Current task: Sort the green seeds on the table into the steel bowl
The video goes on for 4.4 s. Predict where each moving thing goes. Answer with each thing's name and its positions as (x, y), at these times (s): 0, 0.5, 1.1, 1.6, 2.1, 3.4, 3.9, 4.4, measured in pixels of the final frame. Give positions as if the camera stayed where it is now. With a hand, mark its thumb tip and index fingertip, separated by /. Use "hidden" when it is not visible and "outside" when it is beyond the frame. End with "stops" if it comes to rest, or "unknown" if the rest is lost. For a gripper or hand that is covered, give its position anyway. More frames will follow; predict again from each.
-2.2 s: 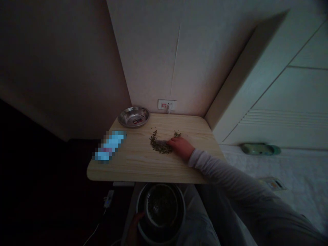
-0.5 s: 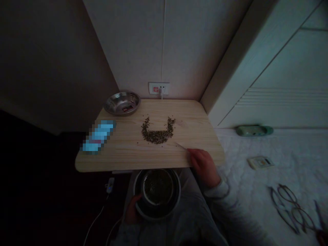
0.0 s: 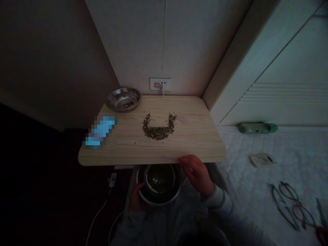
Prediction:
steel bowl holding green seeds: (159, 182) (152, 181) (137, 181) (133, 180) (150, 183) (157, 183) (158, 183) (164, 182)
clear plastic protractor: (173, 161) (162, 153) (127, 141) (139, 160) (150, 140) (165, 137) (164, 137) (162, 144)
left hand: (145, 184)/(145, 184) (139, 185)/(139, 183) (125, 186)/(125, 184) (119, 186)/(119, 182) (137, 186)/(135, 187) (143, 184)/(143, 186) (144, 183)/(144, 183) (149, 180)/(149, 181)
right hand: (184, 165)/(177, 159) (175, 160)/(168, 156) (138, 144)/(133, 142) (151, 157)/(145, 157) (160, 147)/(155, 144) (174, 136)/(170, 133) (174, 139)/(169, 136) (172, 143)/(168, 141)

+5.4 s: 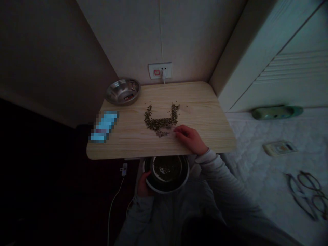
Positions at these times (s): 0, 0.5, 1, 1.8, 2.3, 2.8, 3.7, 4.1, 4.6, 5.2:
clear plastic protractor: (167, 131) (167, 131) (167, 132) (166, 134) (167, 135) (166, 136) (166, 140) (166, 145) (165, 140) (170, 132)
right hand: (176, 134)/(173, 133) (177, 133)/(173, 132) (177, 132)/(173, 131) (177, 134)/(173, 133) (177, 134)/(174, 135) (176, 135)/(173, 135) (176, 138)/(173, 139) (174, 143)/(174, 145) (175, 139)/(174, 141) (179, 133)/(177, 134)

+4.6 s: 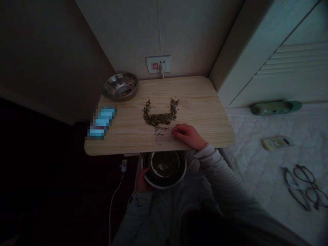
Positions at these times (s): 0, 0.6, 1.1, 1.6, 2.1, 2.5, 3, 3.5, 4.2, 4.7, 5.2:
clear plastic protractor: (164, 135) (168, 127) (166, 131) (165, 132) (166, 133) (166, 130) (164, 136) (163, 139) (165, 129) stops
right hand: (174, 135)/(172, 137) (178, 129)/(175, 130) (175, 130)/(174, 132) (175, 131)/(174, 133) (175, 131)/(174, 134) (176, 130)/(174, 132) (173, 135)/(171, 136) (171, 138)/(170, 139) (176, 129)/(173, 130) stops

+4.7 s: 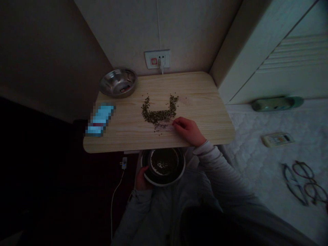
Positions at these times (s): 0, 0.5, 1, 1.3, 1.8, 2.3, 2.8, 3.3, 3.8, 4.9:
clear plastic protractor: (165, 125) (166, 127) (166, 131) (166, 133) (166, 132) (166, 135) (167, 131) (168, 133) (170, 134) (165, 138)
right hand: (175, 126)/(172, 127) (176, 127)/(174, 128) (175, 129)/(174, 132) (175, 130)/(174, 132) (175, 130)/(174, 133) (174, 132)/(173, 134) (177, 128)/(175, 131) (178, 129)/(178, 132) (179, 128)/(179, 132) (173, 134)/(173, 137)

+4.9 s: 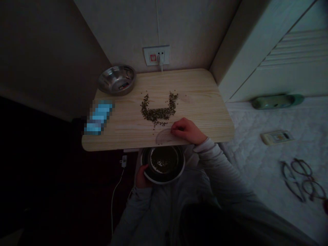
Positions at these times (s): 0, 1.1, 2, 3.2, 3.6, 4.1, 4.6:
clear plastic protractor: (165, 136) (161, 125) (159, 135) (161, 124) (160, 125) (159, 130) (157, 133)
right hand: (172, 132)/(172, 135) (170, 125)/(168, 126) (167, 132)/(165, 134) (170, 124)/(167, 124) (169, 125)/(166, 125) (168, 128)/(165, 129) (167, 132)/(165, 132)

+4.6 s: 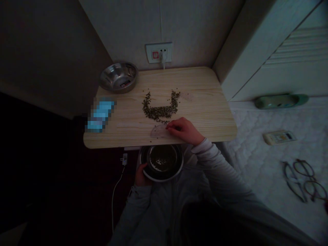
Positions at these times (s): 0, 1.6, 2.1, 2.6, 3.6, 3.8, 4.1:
steel bowl holding green seeds: (161, 159) (161, 159) (162, 159) (161, 159) (161, 160) (159, 161) (154, 160)
clear plastic protractor: (159, 131) (163, 124) (162, 126) (162, 128) (161, 126) (151, 131) (148, 139)
left hand: (148, 162)/(148, 162) (148, 162)/(148, 161) (148, 162)/(149, 161) (147, 162)/(148, 161) (147, 163)/(148, 162) (145, 164)/(146, 162) (141, 164)/(142, 162)
right hand: (169, 130)/(166, 130) (172, 122)/(169, 121) (171, 124)/(168, 123) (171, 126)/(168, 126) (170, 125)/(166, 124) (161, 128)/(158, 127) (156, 136)/(153, 135)

